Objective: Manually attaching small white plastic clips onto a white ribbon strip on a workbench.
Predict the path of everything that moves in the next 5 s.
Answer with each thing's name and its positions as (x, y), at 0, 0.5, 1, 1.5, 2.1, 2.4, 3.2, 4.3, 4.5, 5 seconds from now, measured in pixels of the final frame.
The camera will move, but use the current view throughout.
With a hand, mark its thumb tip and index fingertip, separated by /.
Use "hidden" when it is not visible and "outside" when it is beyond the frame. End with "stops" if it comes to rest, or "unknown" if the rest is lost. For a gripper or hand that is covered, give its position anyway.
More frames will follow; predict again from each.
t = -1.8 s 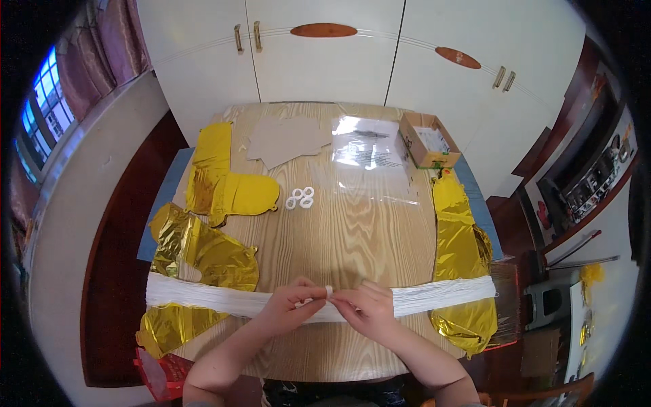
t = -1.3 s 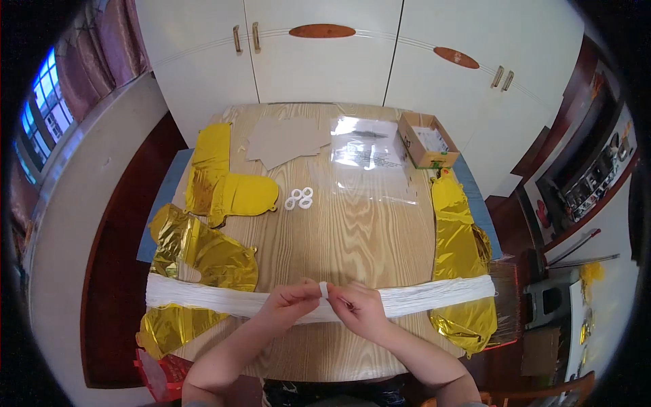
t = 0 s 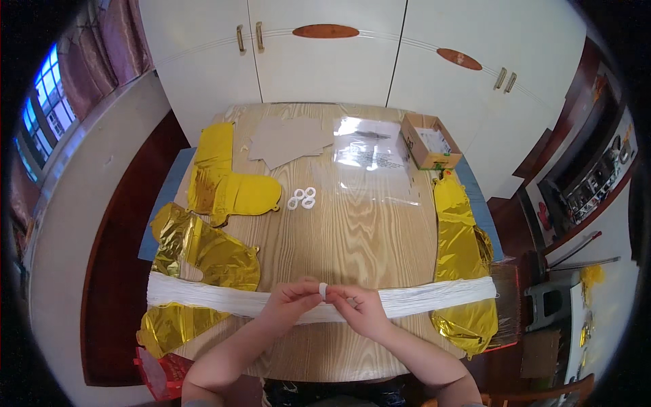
white string coil: (322, 291) (322, 286) (327, 296) (331, 307) (321, 273) (325, 209) (312, 202) stops
left hand: (318, 299)/(328, 295) (319, 293)/(328, 284) (329, 307)/(336, 304) (328, 311)/(319, 302) (313, 277)/(313, 268) (283, 216)/(285, 207) (291, 217)/(292, 203) (320, 287)/(319, 284) (322, 294)/(320, 289) (325, 300)/(323, 293)
right hand: (331, 298)/(326, 291) (340, 298)/(335, 289) (335, 304)/(333, 296) (337, 307)/(333, 306) (332, 267)/(333, 262) (330, 213)/(335, 211) (318, 207)/(318, 204) (338, 296)/(339, 291) stops

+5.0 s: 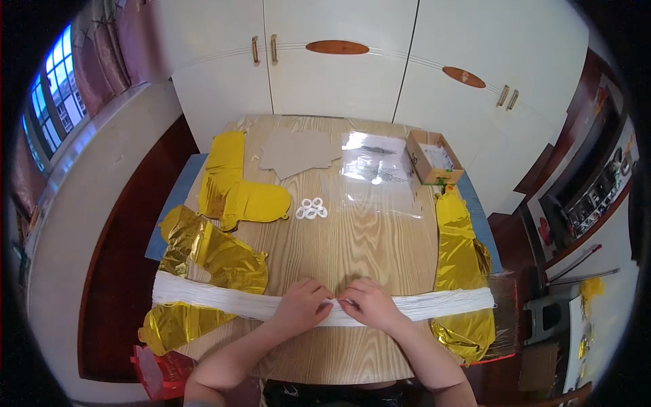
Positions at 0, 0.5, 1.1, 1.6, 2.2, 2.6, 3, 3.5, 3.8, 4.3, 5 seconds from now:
white string coil: hidden (341, 301) (332, 286) (320, 297) (326, 291) (328, 296) (329, 304) (328, 314) (331, 315) (325, 284) (332, 297)
left hand: (329, 305)/(328, 298) (336, 310)/(336, 306) (292, 270)/(300, 266) (288, 286)/(292, 296) (317, 286)/(321, 280) (319, 293)/(320, 288) (319, 299)/(322, 297) (318, 322)/(330, 321) (322, 320)/(333, 321) (318, 292)/(326, 288) (321, 300)/(330, 299)
right hand: (345, 303)/(345, 300) (345, 312)/(344, 303) (347, 302)/(342, 311) (349, 302)/(346, 306) (337, 313)/(337, 311) (337, 314)/(336, 312) (340, 314)/(338, 310) (342, 308)/(340, 306) (345, 307)/(344, 305) (338, 317)/(336, 316) (343, 313)/(339, 309)

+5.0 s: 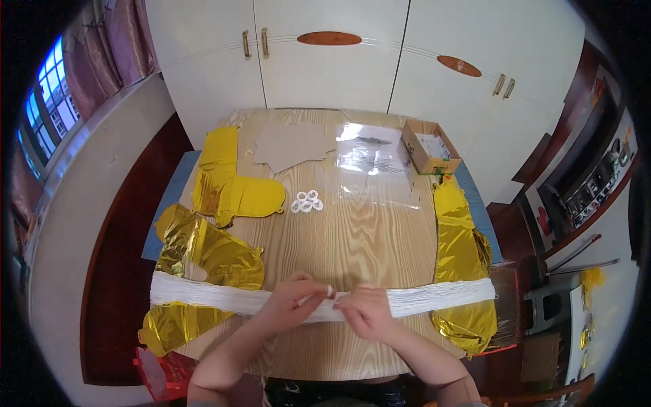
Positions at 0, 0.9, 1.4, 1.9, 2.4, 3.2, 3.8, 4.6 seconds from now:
white string coil: (330, 291) (328, 304) (331, 285) (331, 297) (330, 285) (334, 302) (329, 299) (328, 195)
left hand: (318, 295)/(328, 293) (321, 308)/(329, 311) (325, 298)/(335, 283) (327, 306)/(337, 304) (325, 296)/(335, 285) (335, 310)/(339, 305) (330, 304)/(334, 302) (303, 269)/(305, 264)
right hand: (341, 307)/(337, 303) (339, 300)/(340, 299) (341, 297)/(341, 295) (339, 295)/(340, 293) (335, 297)/(338, 293) (340, 299)/(347, 293) (338, 304)/(332, 292) (337, 191)/(338, 189)

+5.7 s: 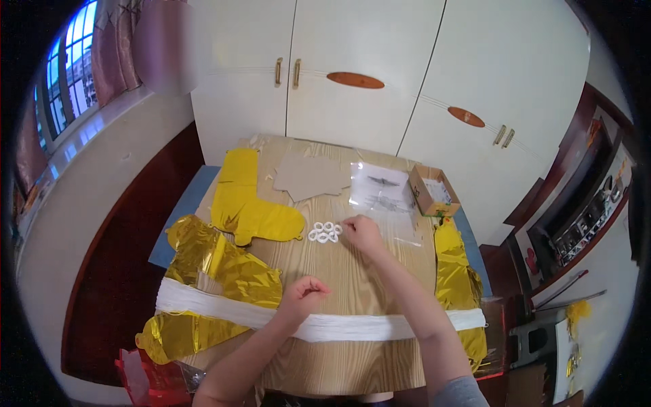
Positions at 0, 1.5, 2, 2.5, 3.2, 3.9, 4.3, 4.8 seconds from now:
white string coil: hidden hidden (354, 327) (346, 325) (341, 301) (334, 318) (346, 310) (348, 324)
left hand: (323, 294)/(325, 291) (338, 325)/(340, 320) (351, 334)/(354, 330) (336, 325)/(339, 327) (328, 297)/(331, 300) (327, 320)/(332, 323) (337, 312)/(342, 321) (333, 329)/(345, 327)
right hand: (349, 227)/(345, 223) (364, 316)/(364, 315) (361, 336)/(348, 319) (355, 331)/(355, 331) (354, 324)/(352, 325) (356, 322)/(354, 319) (349, 331)/(348, 330) (362, 324)/(358, 323)

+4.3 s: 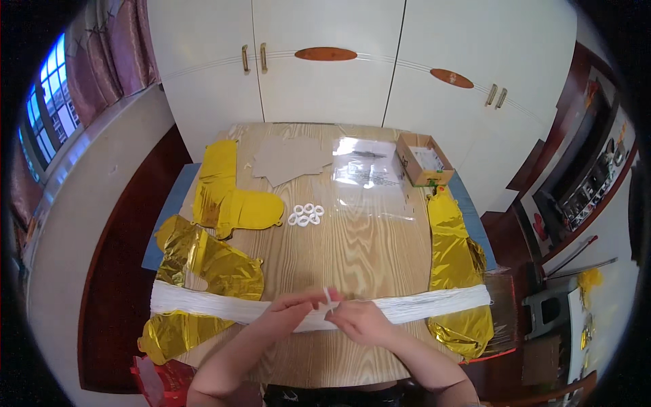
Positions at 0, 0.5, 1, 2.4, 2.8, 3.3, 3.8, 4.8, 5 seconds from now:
white string coil: (328, 297) (332, 312) (321, 299) (327, 299) (327, 298) (328, 297) (333, 314) (336, 312) (332, 308)
left hand: (317, 300)/(323, 309) (317, 318)/(330, 316) (317, 304)/(326, 306) (323, 306)/(332, 304) (322, 305)/(332, 304) (320, 310)/(332, 299) (327, 323)/(336, 317) (333, 321)/(334, 318) (329, 317)/(335, 317)
right hand: (334, 320)/(333, 318) (346, 312)/(342, 311) (335, 322)/(333, 320) (334, 322)/(331, 318) (333, 320)/(333, 319) (337, 308)/(338, 304) (341, 307)/(344, 305) stops

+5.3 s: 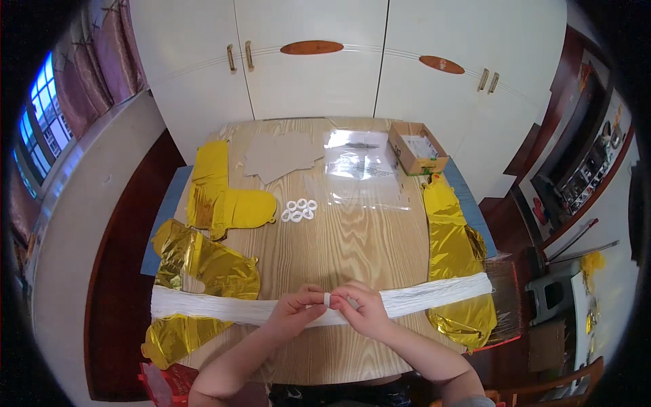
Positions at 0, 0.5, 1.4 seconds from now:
left hand: (321, 310)/(331, 303) (319, 307)/(329, 301) (314, 288)/(314, 283)
right hand: (337, 300)/(334, 297) (334, 305)/(329, 300) (331, 282)/(327, 281)

